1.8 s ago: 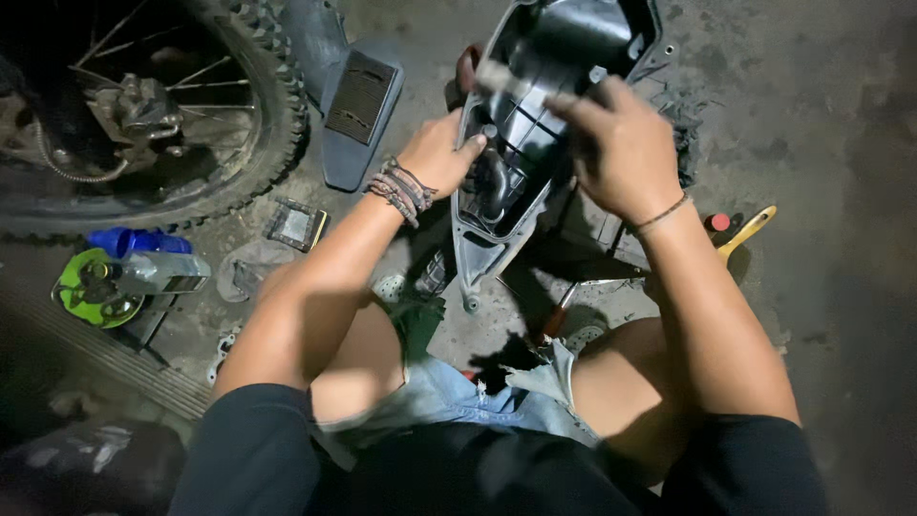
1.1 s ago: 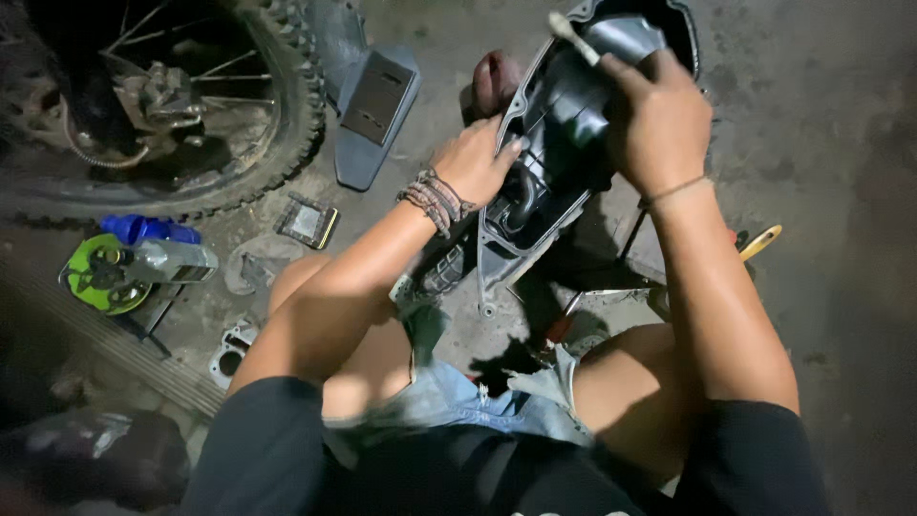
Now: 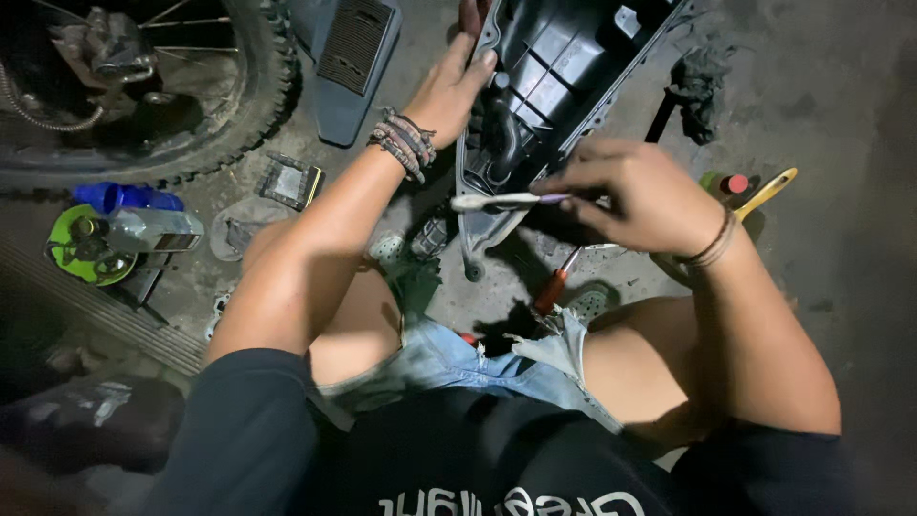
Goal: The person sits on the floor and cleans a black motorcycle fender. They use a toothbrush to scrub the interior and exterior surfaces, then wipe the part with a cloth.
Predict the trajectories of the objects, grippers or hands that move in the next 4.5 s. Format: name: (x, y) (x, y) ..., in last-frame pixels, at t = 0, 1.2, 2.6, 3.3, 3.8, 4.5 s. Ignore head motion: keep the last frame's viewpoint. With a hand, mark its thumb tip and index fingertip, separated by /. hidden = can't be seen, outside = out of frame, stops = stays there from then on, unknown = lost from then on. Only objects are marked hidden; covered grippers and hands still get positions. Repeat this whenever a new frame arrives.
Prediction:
black plastic motorcycle housing: (552, 79) (531, 90) (527, 56) stops
white and purple toothbrush: (533, 199) (588, 183) (660, 125) (670, 84) (672, 116) (651, 112)
left hand: (489, 53)/(491, 34) (471, 52)/(462, 40) (459, 52)/(446, 44) (457, 54)/(448, 59) (458, 52)/(441, 42) (460, 53)/(445, 50)
right hand: (573, 205)/(538, 188) (639, 199)/(609, 165) (688, 136)/(683, 117) (696, 109)/(691, 84) (706, 140)/(716, 135) (676, 146)/(676, 111)

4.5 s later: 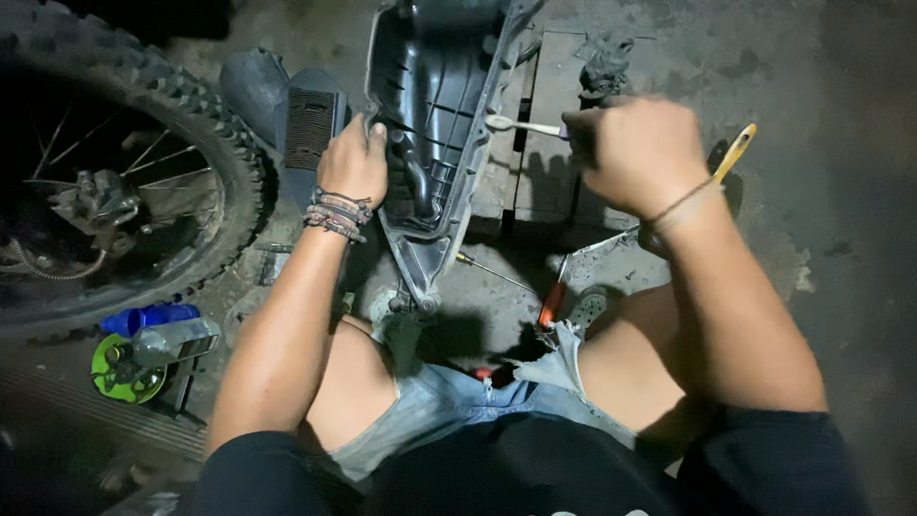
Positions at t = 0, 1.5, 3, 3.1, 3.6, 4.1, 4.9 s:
white and purple toothbrush: (553, 130) (546, 148) (524, 155) (518, 152) (523, 154) (522, 164) (488, 204)
right hand: (584, 154)/(577, 123) (574, 179)/(579, 156) (542, 202)/(522, 179) (542, 201)/(520, 173) (541, 181)/(521, 158) (543, 191)/(526, 169) (515, 263)/(498, 233)

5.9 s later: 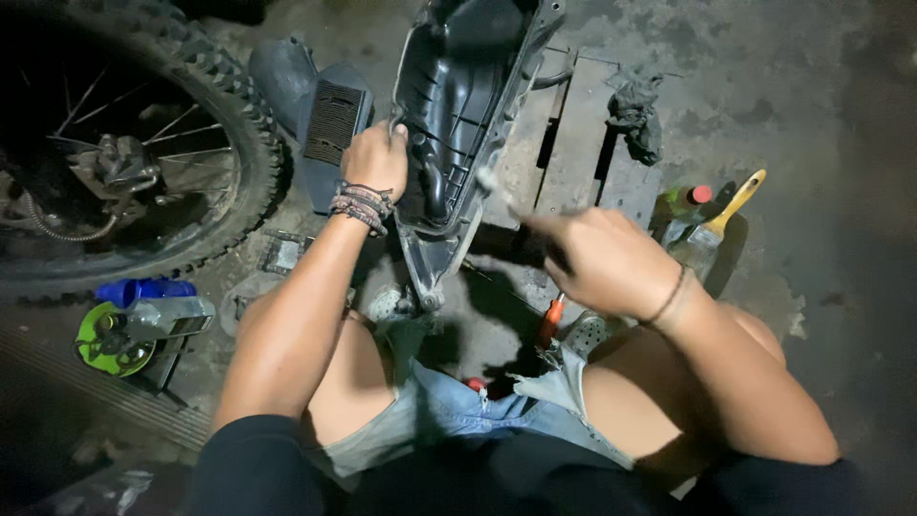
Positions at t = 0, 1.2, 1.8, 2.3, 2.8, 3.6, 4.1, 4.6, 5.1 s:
black plastic motorcycle housing: (461, 118) (463, 111) (457, 115) (442, 117) (453, 119) (446, 119) (451, 118) stops
white and purple toothbrush: (521, 216) (517, 230) (545, 173) (560, 74) (596, 33) (548, 88) (529, 105) (549, 126) (531, 128)
right hand: (547, 268)/(520, 233) (572, 251)/(560, 246) (599, 182)/(557, 158) (597, 115)/(578, 71) (611, 114)/(603, 55) (547, 138)/(538, 90) (533, 122)/(529, 97) (549, 145)/(536, 126) (530, 172)/(521, 132)

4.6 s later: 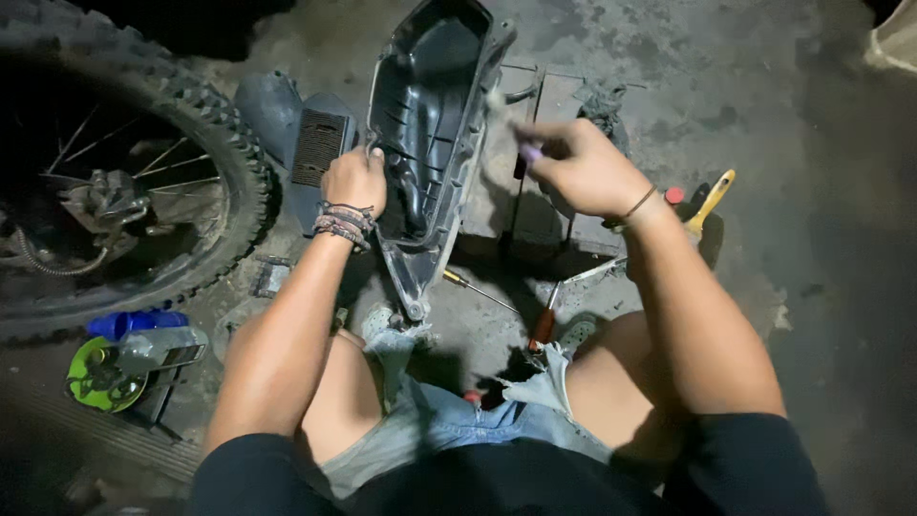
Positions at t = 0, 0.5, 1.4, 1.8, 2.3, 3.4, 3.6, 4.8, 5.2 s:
white and purple toothbrush: (519, 136) (502, 138) (520, 170) (528, 155) (533, 151) (530, 175) (497, 199) (504, 175) (501, 159)
right hand: (519, 153)/(507, 137) (504, 180)/(493, 143) (524, 212)/(503, 175) (542, 196)/(517, 155) (549, 186)/(523, 162) (537, 208)/(522, 166) (506, 239)/(491, 201) (513, 223)/(501, 164) (504, 197)/(497, 149)

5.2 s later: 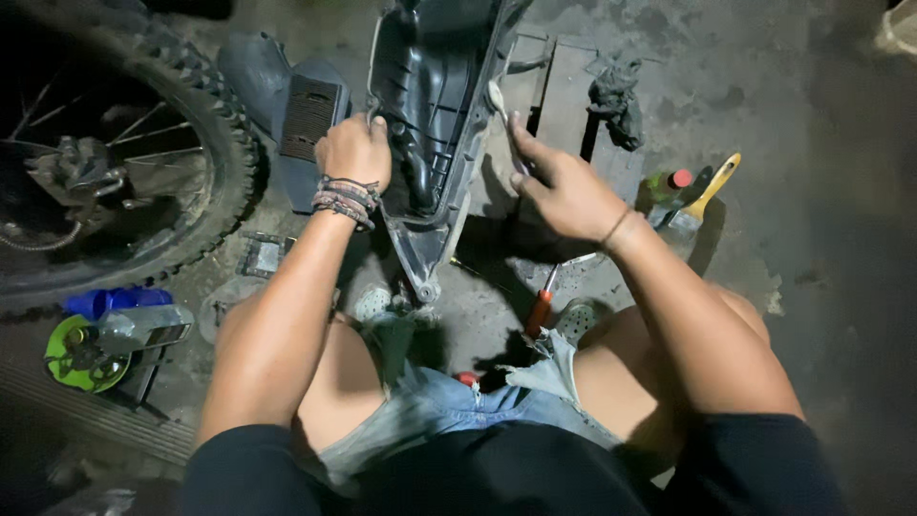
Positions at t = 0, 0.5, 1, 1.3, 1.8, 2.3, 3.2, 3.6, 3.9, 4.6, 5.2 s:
black plastic motorcycle housing: (436, 106) (442, 107) (439, 103) (438, 107) (438, 106) (435, 103) (433, 103) (435, 101) (433, 104) (437, 104) (450, 124)
white and purple toothbrush: (513, 140) (539, 135) (510, 170) (501, 184) (528, 172) (514, 182) (503, 203) (536, 159) (500, 221) (502, 241) (481, 270)
right hand: (515, 181)/(508, 129) (535, 168)/(533, 159) (528, 201)/(524, 149) (499, 232)/(490, 175) (565, 229)/(515, 167) (523, 233)/(497, 188) (523, 259)/(491, 203) (564, 214)/(516, 158) (523, 275)/(484, 215) (535, 268)/(480, 246) (526, 273)/(492, 263)

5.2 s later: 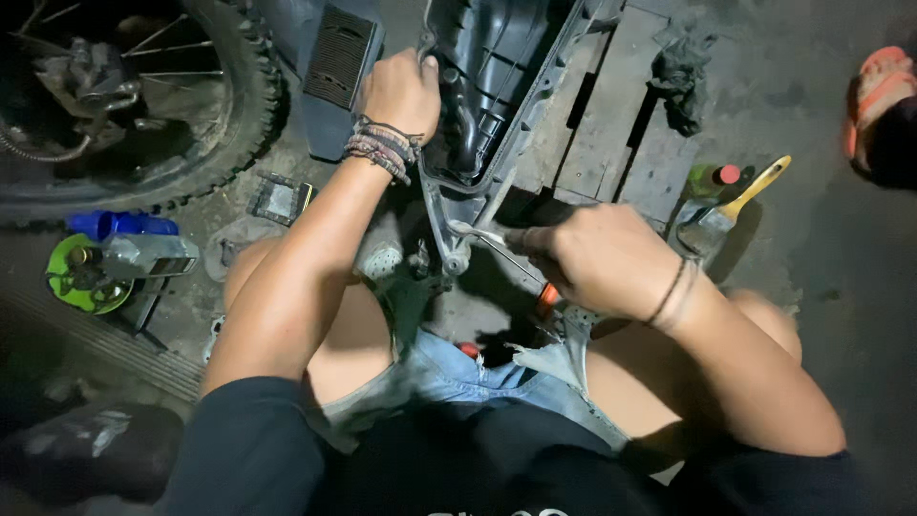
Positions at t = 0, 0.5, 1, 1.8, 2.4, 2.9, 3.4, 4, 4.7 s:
black plastic motorcycle housing: (499, 79) (504, 79) (498, 83) (486, 79) (516, 75) (542, 90) (542, 97) (520, 78) (520, 76)
white and purple toothbrush: (513, 242) (520, 249) (523, 218) (498, 203) (506, 247) (523, 260) (528, 265) (549, 255) (700, 3)
left hand: (432, 57)/(420, 79) (435, 58)/(424, 80) (430, 59)/(419, 78) (423, 59)/(414, 84) (437, 58)/(426, 78) (468, 67)/(449, 86) (469, 74)/(452, 81) (445, 60)/(429, 86) (445, 59)/(429, 85)
right hand: (562, 253)/(526, 237) (560, 280)/(517, 244) (553, 217)/(530, 210) (537, 218)/(503, 193) (503, 246)/(517, 255) (537, 261)/(547, 263) (540, 281)/(544, 283) (581, 269)/(582, 279) (705, 43)/outside

